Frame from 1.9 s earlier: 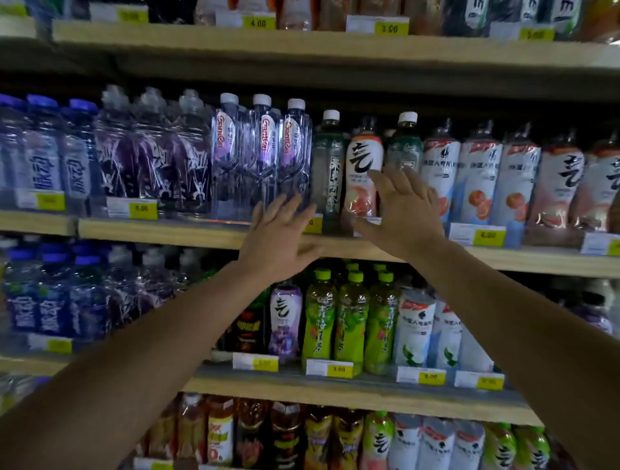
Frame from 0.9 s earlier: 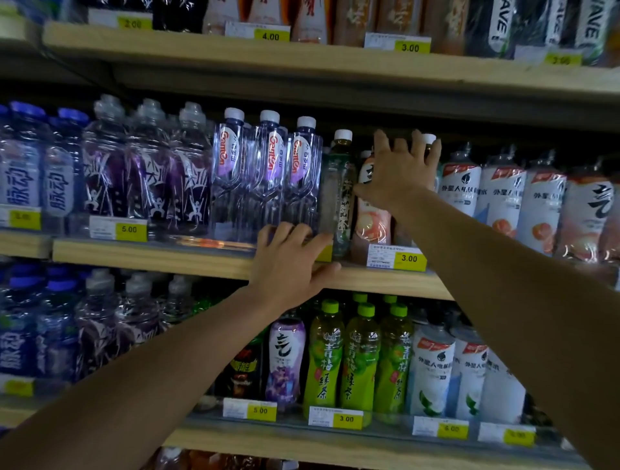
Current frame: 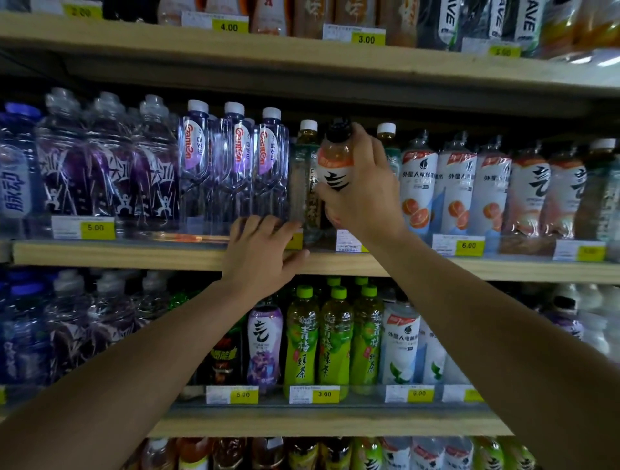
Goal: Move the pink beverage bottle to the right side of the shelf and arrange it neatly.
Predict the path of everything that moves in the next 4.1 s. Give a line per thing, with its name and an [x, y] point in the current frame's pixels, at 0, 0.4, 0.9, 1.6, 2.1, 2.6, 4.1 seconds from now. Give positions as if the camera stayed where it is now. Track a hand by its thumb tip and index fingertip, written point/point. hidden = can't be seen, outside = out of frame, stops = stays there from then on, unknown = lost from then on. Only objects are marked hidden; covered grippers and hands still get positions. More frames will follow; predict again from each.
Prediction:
pink peach drink bottle with black cap: [336, 174] [428, 165] outside outside outside outside outside
left hand: [303, 250]/[292, 227] [348, 254]/[328, 226] [531, 272]/[494, 236] [535, 271]/[506, 236] [527, 269]/[502, 233] [545, 269]/[513, 235] [554, 260]/[524, 232]
right hand: [319, 182]/[352, 126] [406, 180]/[448, 106] outside outside [602, 167]/outside outside [560, 181]/[593, 130]

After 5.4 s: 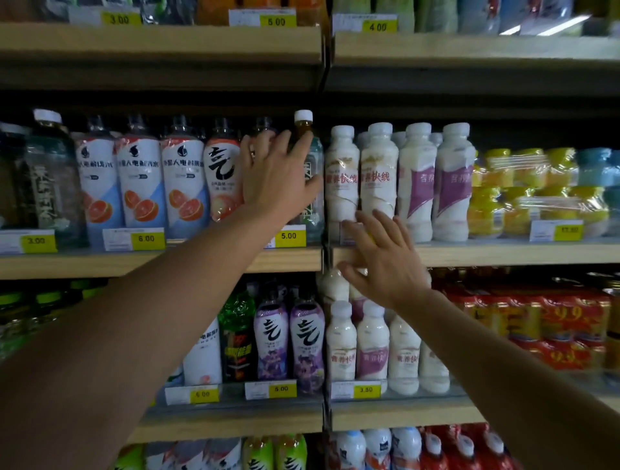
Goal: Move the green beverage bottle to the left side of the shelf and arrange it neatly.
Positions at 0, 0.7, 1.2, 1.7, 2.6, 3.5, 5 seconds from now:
dark green tea bottle with white cap: [308, 179] [316, 172] [315, 154] [222, 168] outside outside [13, 183]
left hand: [320, 173]/[305, 132] [329, 169]/[321, 119] [328, 158]/[319, 104] [238, 164]/[216, 94] outside outside outside
right hand: [343, 263]/[348, 224] [341, 263]/[347, 222] [339, 264]/[346, 225] [284, 265]/[292, 219] [13, 268]/[37, 207] [33, 275]/[69, 226] [24, 276]/[53, 228]

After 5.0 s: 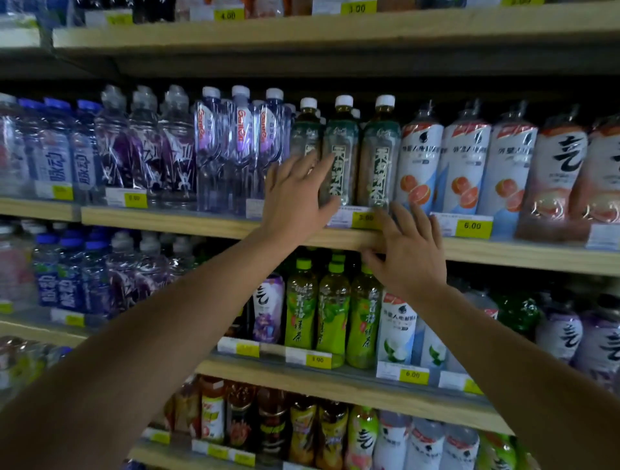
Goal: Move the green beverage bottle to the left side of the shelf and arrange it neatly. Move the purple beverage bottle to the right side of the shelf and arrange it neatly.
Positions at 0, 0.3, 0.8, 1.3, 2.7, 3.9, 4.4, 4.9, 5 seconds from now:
purple grape drink bottle with black cap: [269, 308] [269, 308] [269, 308] [269, 308] [256, 302] [505, 406] outside outside outside
left hand: [338, 197]/[329, 155] [280, 253]/[276, 220] [248, 278]/[246, 239] [216, 366]/[217, 326] [218, 378]/[226, 334] [399, 434]/[389, 377] [495, 439]/[486, 379] [506, 432]/[495, 380] [512, 432]/[498, 379]
right hand: [364, 248]/[381, 206] [343, 274]/[355, 230] [287, 311]/[298, 274] [254, 331]/[267, 293] [243, 310]/[261, 272] [498, 417]/[535, 352] outside outside outside

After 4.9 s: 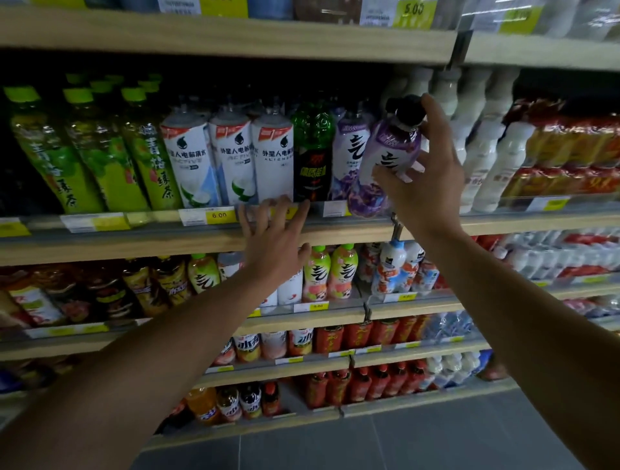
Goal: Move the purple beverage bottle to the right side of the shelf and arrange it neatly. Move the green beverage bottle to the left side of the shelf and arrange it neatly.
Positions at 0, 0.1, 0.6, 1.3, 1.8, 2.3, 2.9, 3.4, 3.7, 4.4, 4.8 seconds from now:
purple grape drink bottle with black cap: [387, 158] [391, 156] [385, 151] [364, 151] [347, 157] stops
green energy drink bottle with black label: [313, 150] [313, 150] [313, 150] [313, 150] [313, 150] [313, 150] [313, 150] [313, 150] [313, 150] [322, 156] [330, 153]
left hand: [305, 245]/[299, 205] [309, 244]/[302, 203] [308, 242]/[301, 205] [303, 241]/[301, 205] [301, 245]/[301, 206] [298, 242]/[301, 206] [300, 238]/[296, 205] [317, 195]/[303, 161] [323, 152]/[307, 109] [332, 134]/[313, 92] [344, 158]/[320, 100]
right hand: [383, 167]/[427, 100] [387, 164]/[431, 94] [385, 157]/[416, 89] [365, 147]/[394, 81] [345, 160]/[358, 96] [345, 150]/[363, 91] [354, 200]/[358, 162] [352, 264]/[349, 224] stops

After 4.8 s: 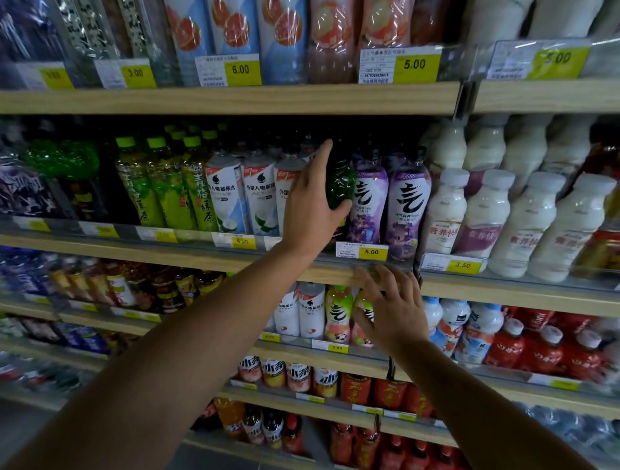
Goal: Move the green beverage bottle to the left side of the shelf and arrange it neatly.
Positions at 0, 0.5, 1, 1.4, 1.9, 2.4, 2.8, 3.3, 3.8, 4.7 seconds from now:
green energy drink bottle with black label: [338, 194] [337, 191] [323, 188] [234, 221] [93, 249] [89, 171] [127, 178] [151, 184] [152, 184] [163, 185]
left hand: [348, 200]/[324, 146] [352, 199]/[327, 160] [329, 189]/[297, 143] [205, 221]/[194, 183] [42, 245]/[26, 204] [27, 168]/[12, 134] [75, 176]/[59, 139] [96, 177]/[85, 147] [98, 176]/[84, 133] [106, 173]/[89, 127]
right hand: [355, 308]/[360, 267] [354, 308]/[361, 268] [354, 316]/[360, 267] [300, 308]/[311, 267] [140, 281]/[148, 241] [147, 282]/[150, 247] [124, 277]/[146, 244] [117, 274]/[144, 243] [124, 275]/[147, 244] [128, 279]/[148, 243]

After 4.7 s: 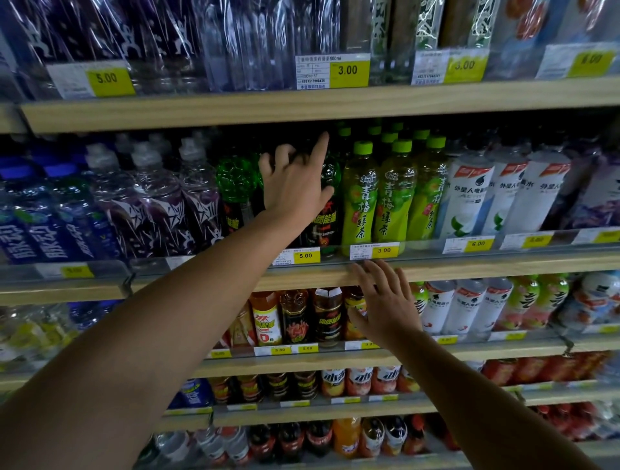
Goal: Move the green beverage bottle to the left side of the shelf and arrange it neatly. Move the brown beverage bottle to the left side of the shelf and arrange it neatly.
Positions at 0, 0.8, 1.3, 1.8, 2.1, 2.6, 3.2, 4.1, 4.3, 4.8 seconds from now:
green energy drink bottle with black label: [325, 196] [309, 204] stops
large amber-brown drink bottle with black label: [328, 314] [328, 314] [328, 314] [328, 314] [328, 314] [328, 314] [328, 314] [327, 314] [327, 331] [324, 353]
left hand: [330, 186]/[318, 133] [302, 294]/[295, 257] [285, 379]/[272, 343] [283, 401]/[274, 369] [295, 385]/[289, 357] [295, 374]/[292, 355] [292, 367]/[292, 352] stops
right hand: [348, 307]/[357, 262] [360, 312]/[360, 270] [351, 377]/[351, 333] [330, 394]/[336, 356] [327, 386]/[334, 352] [323, 381]/[329, 350] [314, 338]/[322, 312] [312, 317]/[332, 287] [315, 333]/[333, 308] [311, 360]/[327, 338]

